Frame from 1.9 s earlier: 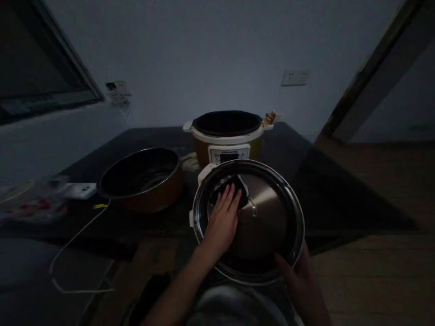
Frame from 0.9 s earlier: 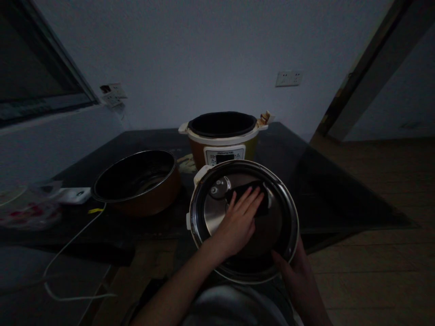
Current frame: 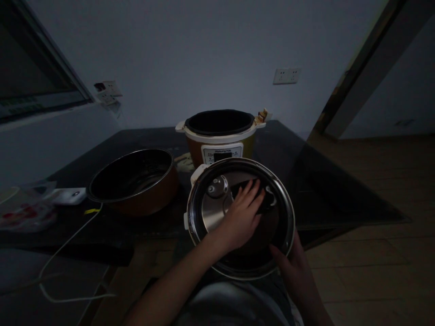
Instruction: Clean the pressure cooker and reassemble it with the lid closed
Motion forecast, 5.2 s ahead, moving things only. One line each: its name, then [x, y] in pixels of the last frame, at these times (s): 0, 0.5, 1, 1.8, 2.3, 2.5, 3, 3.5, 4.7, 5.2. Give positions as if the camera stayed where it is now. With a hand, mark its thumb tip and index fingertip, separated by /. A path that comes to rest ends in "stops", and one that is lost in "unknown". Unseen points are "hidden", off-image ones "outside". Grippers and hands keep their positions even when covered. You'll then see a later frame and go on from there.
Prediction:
black cloth with grey edge: [255, 197] [260, 229] [228, 235] [251, 210] [238, 207] [240, 224] [215, 207] [209, 205] [209, 241] [227, 256]
left hand: [256, 212]/[268, 190] [261, 256]/[278, 236] [225, 256]/[237, 230] [244, 229]/[262, 209] [237, 224]/[250, 203] [235, 244]/[250, 221] [212, 223]/[216, 203] [207, 221]/[210, 201] [198, 259]/[220, 238] [217, 276]/[245, 254]
right hand: [269, 240]/[281, 215] [274, 237]/[279, 216] [276, 234]/[278, 215] [275, 234]/[283, 213] [275, 235]/[283, 213] [274, 235]/[283, 212] [266, 241]/[283, 211] [268, 244]/[302, 214] [245, 286]/[255, 272] [246, 288]/[255, 272]

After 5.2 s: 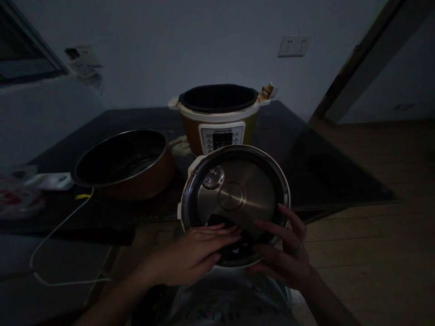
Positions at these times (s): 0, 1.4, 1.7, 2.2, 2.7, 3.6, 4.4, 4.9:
black cloth with grey edge: [228, 238] [247, 222] [251, 189] [254, 199] [229, 236] [241, 252] [178, 222] [189, 190]
left hand: [218, 256]/[246, 236] [242, 239]/[267, 219] [243, 206]/[258, 181] [249, 217]/[271, 194] [211, 252]/[249, 242] [228, 276]/[256, 252] [172, 240]/[189, 227] [180, 201]/[196, 193]
right hand: [247, 266]/[256, 252] [255, 263]/[261, 252] [254, 263]/[260, 252] [251, 264]/[257, 253] [251, 261]/[257, 249] [258, 262]/[276, 237] [253, 262]/[263, 240] [252, 262]/[263, 241]

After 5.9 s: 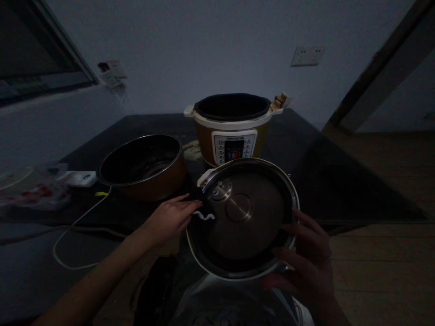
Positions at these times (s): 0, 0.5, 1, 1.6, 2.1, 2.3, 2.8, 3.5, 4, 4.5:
black cloth with grey edge: [198, 205] [208, 189] [215, 178] [249, 170] [228, 170] [239, 169] [279, 181] [275, 230] [271, 244] [255, 259]
left hand: [189, 213]/[202, 207] [201, 201]/[214, 193] [211, 188]/[221, 178] [240, 182]/[257, 168] [224, 181]/[236, 169] [234, 176]/[243, 164] [264, 188]/[278, 175] [261, 244]/[280, 233] [252, 262]/[277, 245] [233, 275]/[264, 258]
right hand: [266, 274]/[275, 252] [263, 271]/[274, 252] [263, 271]/[273, 252] [263, 273]/[272, 252] [263, 275]/[272, 252] [262, 273]/[272, 252] [262, 274]/[272, 251] [266, 275]/[281, 247] [262, 271]/[284, 236] [277, 273]/[282, 239]

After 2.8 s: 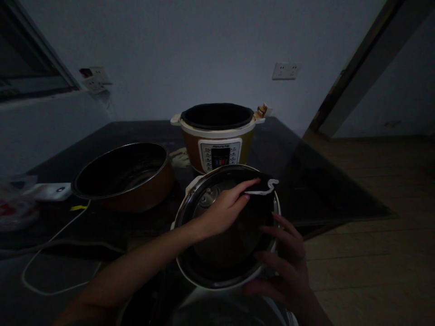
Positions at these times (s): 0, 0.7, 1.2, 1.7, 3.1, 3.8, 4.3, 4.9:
white and steel pressure cooker lid: [228, 226] [228, 227] [226, 227] [228, 230] [231, 229] [228, 226] [250, 207] [290, 210]
black cloth with grey edge: [261, 187] [257, 236] [254, 250] [239, 266] [187, 266] [172, 223] [100, 182] [180, 203]
left hand: [248, 194]/[261, 181] [244, 251]/[262, 238] [236, 270]/[259, 250] [218, 286]/[248, 265] [187, 278]/[195, 272] [176, 232]/[182, 222] [79, 179]/[100, 163] [173, 201]/[171, 195]
right hand: [246, 281]/[256, 257] [250, 281]/[263, 252] [247, 278]/[265, 241] [260, 279]/[265, 244] [254, 277]/[258, 256] [256, 274]/[268, 252] [280, 228]/[282, 225] [348, 214]/[359, 214]

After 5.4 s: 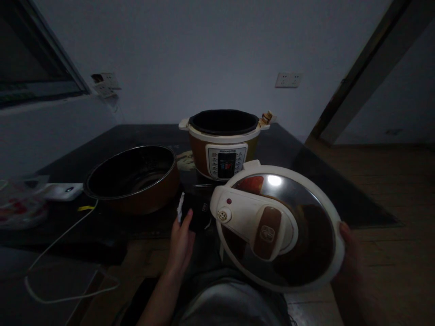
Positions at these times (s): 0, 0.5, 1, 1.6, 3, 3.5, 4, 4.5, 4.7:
white and steel pressure cooker lid: [279, 225] [264, 229] [259, 230] [261, 231] [264, 230] [262, 232] [260, 231] [257, 232] [255, 231]
black cloth with grey edge: [192, 211] [196, 211] [199, 211] [210, 203] [205, 221] [217, 240] [224, 249] [197, 225] [193, 217]
left hand: [191, 209]/[189, 202] [198, 213]/[196, 208] [200, 216]/[198, 210] [214, 208]/[211, 195] [209, 230]/[207, 212] [214, 254]/[216, 228] [227, 282]/[231, 243] [199, 230]/[201, 218] [193, 226]/[196, 220]
right hand: [334, 222]/[328, 222] [309, 221]/[294, 218] [307, 222]/[287, 221] [313, 225]/[292, 225] [306, 226]/[296, 223] [305, 221]/[292, 218] [311, 220]/[291, 215] [304, 218]/[288, 214] [305, 217]/[289, 212]

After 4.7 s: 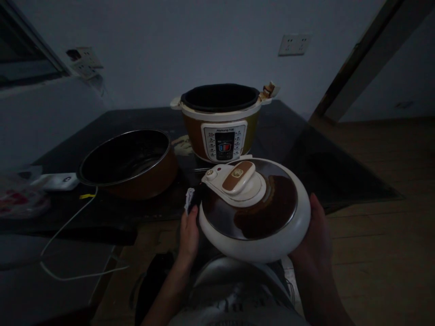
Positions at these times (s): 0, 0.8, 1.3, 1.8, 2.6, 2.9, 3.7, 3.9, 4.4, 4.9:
black cloth with grey edge: [193, 199] [198, 214] hidden hidden [198, 198] [220, 230] [278, 235] [296, 226] [286, 181] [287, 199]
left hand: [193, 207]/[196, 202] [197, 223]/[199, 204] unknown
right hand: [306, 193]/[290, 190] [309, 183]/[292, 180] [308, 185]/[293, 182] [308, 185]/[290, 181] [308, 188]/[287, 181] [312, 190]/[284, 181] [326, 190]/[282, 179] [312, 198]/[285, 189] [303, 197]/[280, 186] [324, 207]/[282, 191]

